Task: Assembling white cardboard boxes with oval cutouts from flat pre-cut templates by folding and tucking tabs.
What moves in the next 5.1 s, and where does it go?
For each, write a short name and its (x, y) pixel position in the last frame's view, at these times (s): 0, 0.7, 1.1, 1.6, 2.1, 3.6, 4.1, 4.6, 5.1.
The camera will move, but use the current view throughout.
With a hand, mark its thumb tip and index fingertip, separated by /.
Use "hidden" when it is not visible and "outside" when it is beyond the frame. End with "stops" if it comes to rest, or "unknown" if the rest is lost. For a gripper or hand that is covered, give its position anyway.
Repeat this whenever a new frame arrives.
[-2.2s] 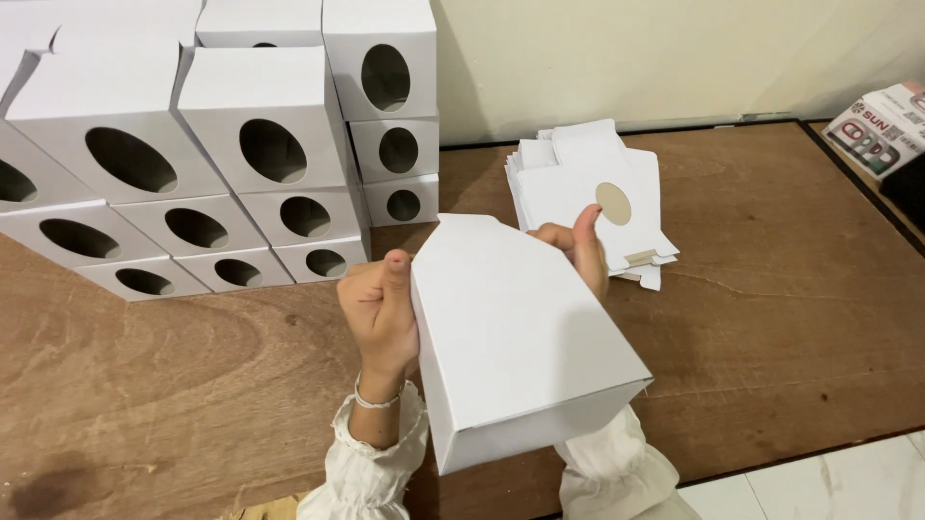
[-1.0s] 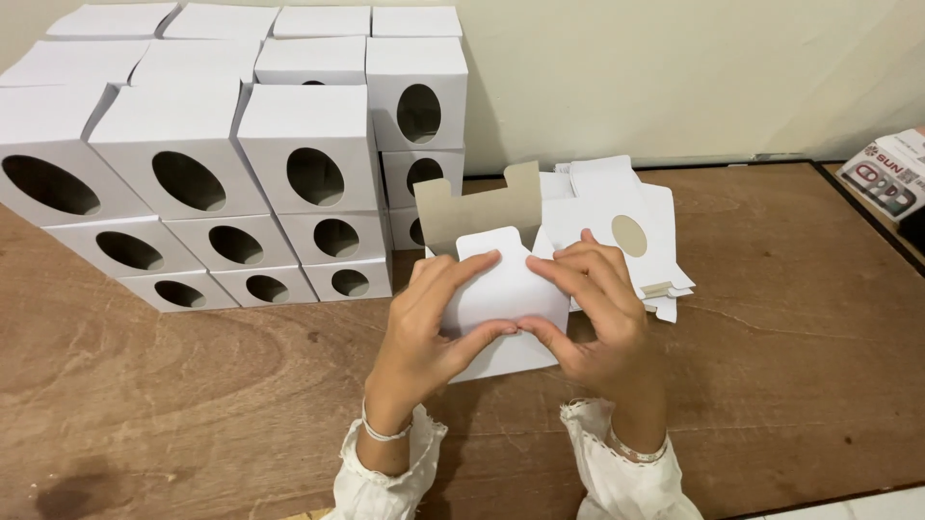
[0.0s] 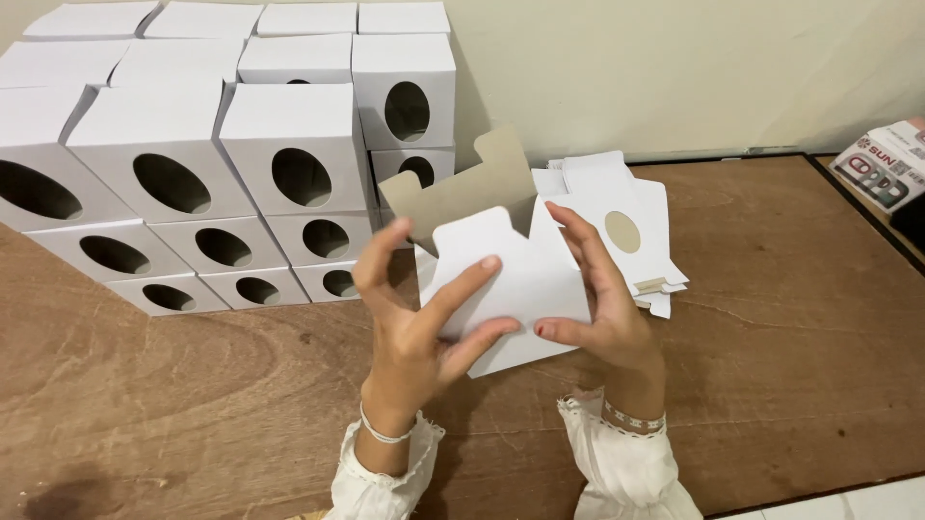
white cardboard box with oval cutout: (494, 267) (498, 274) (508, 287) (511, 298) (505, 274) (502, 336) (505, 331) (510, 360) (510, 370)
left hand: (517, 317)/(488, 263) (526, 327)/(513, 309) (498, 310)/(485, 317) (519, 323)/(512, 314) (462, 296)/(454, 308) (543, 416)/(517, 348) (510, 382)/(499, 353) (511, 405)/(503, 372) (511, 423)/(486, 388)
right hand: (532, 322)/(548, 207) (556, 299)/(550, 315) (562, 296)/(561, 317) (526, 297)/(538, 316) (560, 318)/(563, 324) (536, 400)/(509, 332) (521, 381)/(524, 354) (523, 392)/(521, 368) (525, 430)/(515, 376)

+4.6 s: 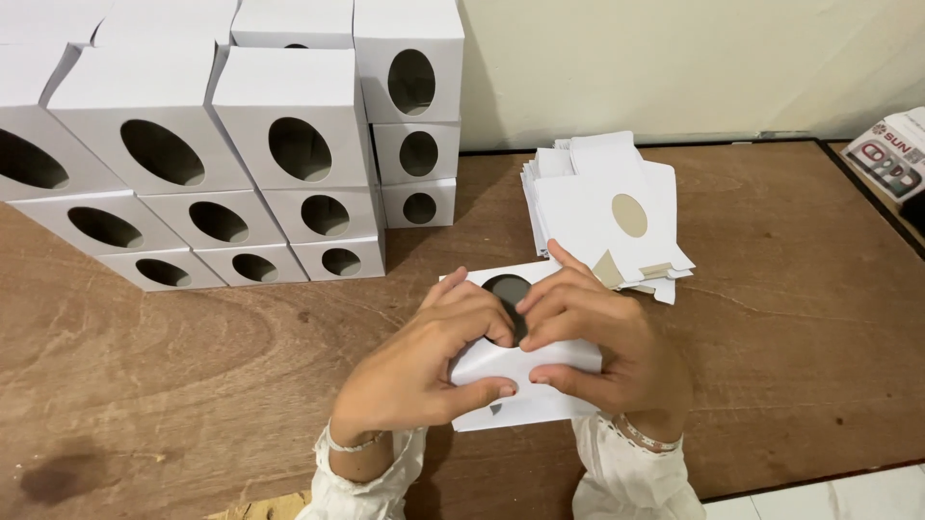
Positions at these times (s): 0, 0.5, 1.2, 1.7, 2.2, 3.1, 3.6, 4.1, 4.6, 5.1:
white cardboard box with oval cutout: (517, 344) (516, 354) (526, 362) (502, 326) (508, 327) (527, 337) (497, 329) (500, 320) (498, 340) (494, 360)
left hand: (518, 390)/(509, 356) (515, 408)/(491, 372) (523, 415)/(509, 387) (492, 369)/(497, 347) (503, 368)/(506, 352) (478, 336)/(482, 300) (457, 298)/(460, 290) (461, 268)/(471, 264) (499, 298)/(496, 298) (486, 305)/(484, 312)
right hand: (531, 377)/(529, 352) (531, 416)/(522, 361) (551, 417)/(532, 369) (502, 391)/(509, 335) (518, 366)/(520, 351) (556, 305)/(550, 303) (533, 286)/(520, 277) (529, 276)/(523, 282) (511, 294)/(510, 301) (505, 300)/(496, 303)

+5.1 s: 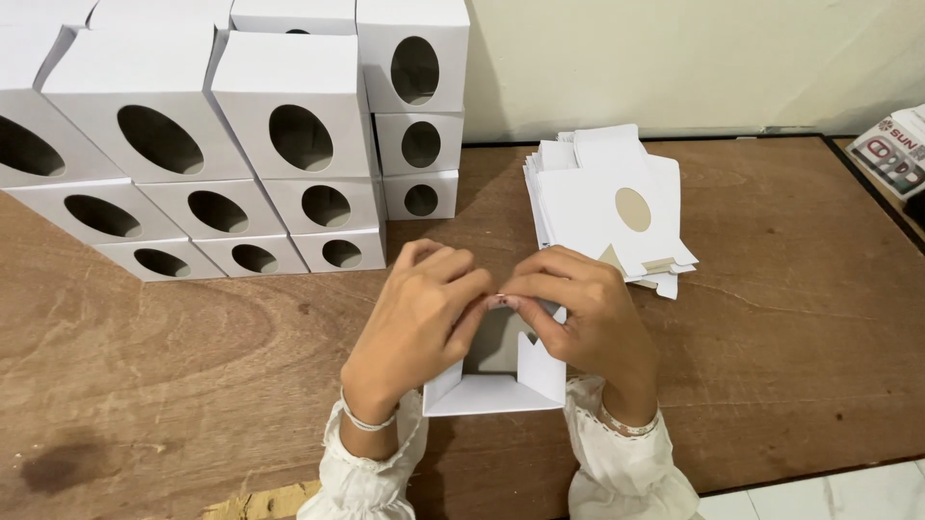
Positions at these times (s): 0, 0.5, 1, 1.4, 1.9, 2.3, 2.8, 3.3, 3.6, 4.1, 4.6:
white cardboard box with oval cutout: (497, 354) (510, 352) (495, 257) (502, 275) (480, 259) (491, 292) (491, 286) (535, 256) (533, 257) (537, 251) (527, 264)
left hand: (490, 299)/(487, 306) (488, 314)/(498, 288) (474, 261)/(466, 210) (475, 271)/(461, 202) (456, 245)/(433, 245) (452, 243)/(448, 250) (439, 258)/(425, 300) (486, 310)/(493, 215) (460, 318)/(495, 222) (511, 305)/(474, 200) (497, 318)/(443, 178)
right hand: (508, 293)/(500, 296) (525, 286)/(516, 279) (499, 298)/(518, 228) (489, 310)/(518, 257) (490, 306)/(501, 285) (498, 306)/(503, 292) (497, 315)/(493, 299) (553, 273)/(547, 261) (556, 275)/(547, 262) (539, 292)/(624, 222) (540, 292)/(606, 215)

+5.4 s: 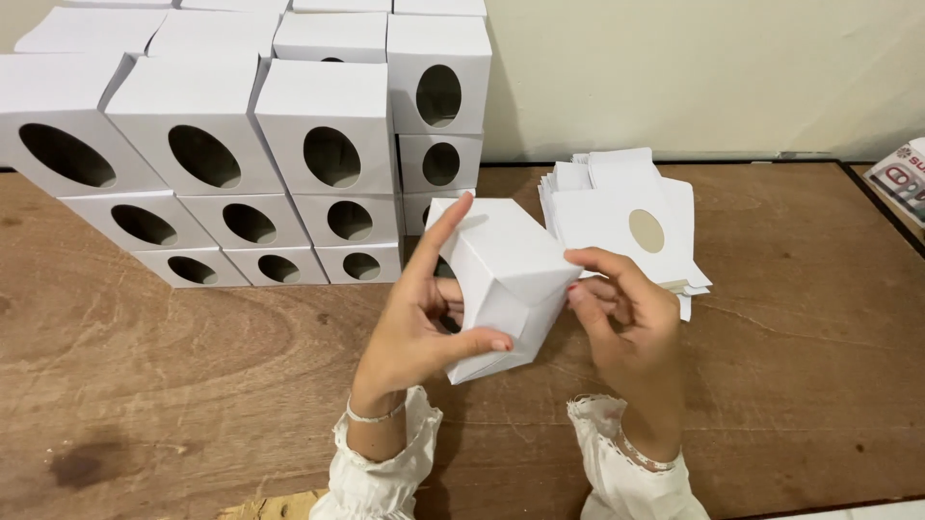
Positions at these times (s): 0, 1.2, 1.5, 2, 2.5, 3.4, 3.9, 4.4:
white cardboard box template with oval cutout: (627, 234) (627, 234) (627, 234) (627, 237) (634, 238) (538, 190) (548, 230) (534, 267)
left hand: (512, 338)/(460, 197) (426, 292)/(417, 282) (424, 270)/(407, 260) (505, 298)/(491, 274) (575, 263)/(561, 258) (492, 276)/(478, 224) (477, 362)/(501, 207) (499, 387)/(511, 209)
right hand: (578, 289)/(571, 260) (472, 283)/(487, 242) (469, 269)/(478, 237) (552, 256)/(593, 205) (598, 280)/(597, 257) (511, 270)/(566, 218) (507, 348)/(557, 204) (547, 406)/(510, 270)

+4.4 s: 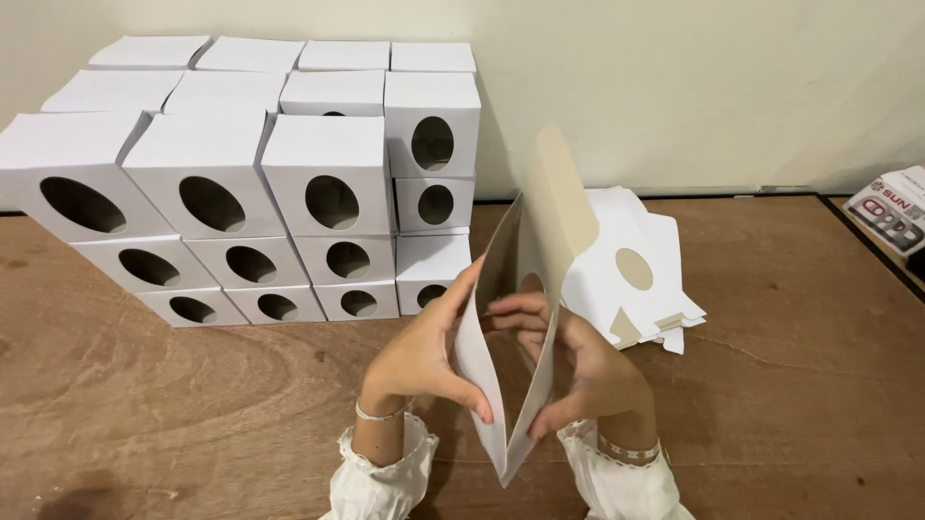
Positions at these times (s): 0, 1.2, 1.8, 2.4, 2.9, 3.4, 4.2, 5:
white cardboard box template with oval cutout: (523, 303) (557, 284) (554, 309) (514, 281) (475, 267) (486, 272) (520, 285) (534, 296)
left hand: (490, 420)/(499, 249) (412, 306)/(419, 343) (488, 426)/(483, 297) (517, 368)/(486, 287) (494, 332)/(445, 271) (485, 343)/(464, 270) (519, 346)/(506, 283) (503, 326)/(468, 266)
right hand: (538, 439)/(500, 306) (675, 297)/(648, 324) (642, 279)/(650, 261) (552, 302)/(570, 293) (511, 321)/(511, 312) (500, 302)/(504, 325) (527, 298)/(536, 330) (591, 299)/(590, 317)

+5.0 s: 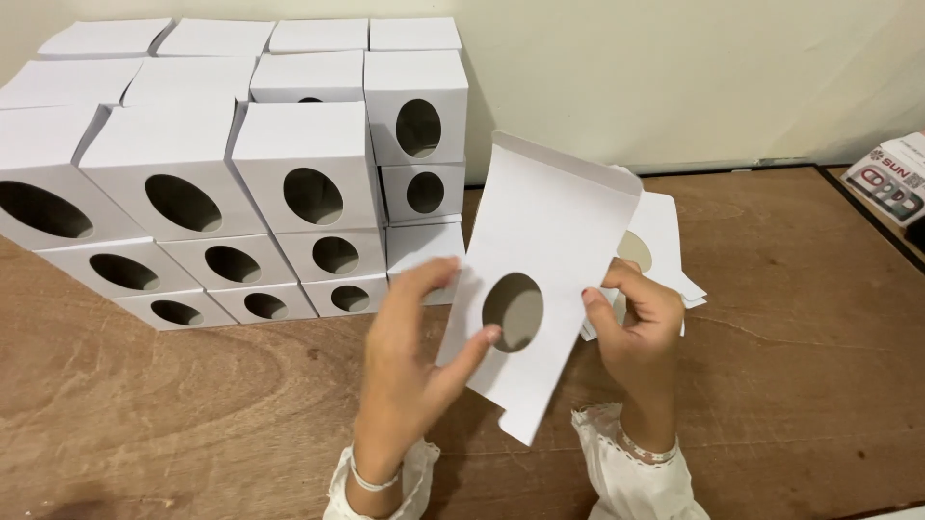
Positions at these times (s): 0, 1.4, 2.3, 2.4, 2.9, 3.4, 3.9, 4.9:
white cardboard box template with oval cutout: (530, 289) (478, 271) (457, 295) (458, 295) (458, 287) (484, 295) (505, 295) (535, 420)
left hand: (498, 326)/(458, 264) (480, 317)/(488, 252) (464, 345)/(468, 245) (464, 344)/(469, 246) (468, 329)/(481, 248) (495, 339)/(520, 261) (506, 350)/(458, 240) (535, 364)/(529, 284)
right hand: (590, 291)/(589, 310) (518, 310)/(504, 273) (490, 294)/(510, 314) (492, 293)/(509, 313) (499, 287)/(505, 314) (533, 270)/(535, 319) (637, 308)/(656, 264) (537, 328)/(547, 314)

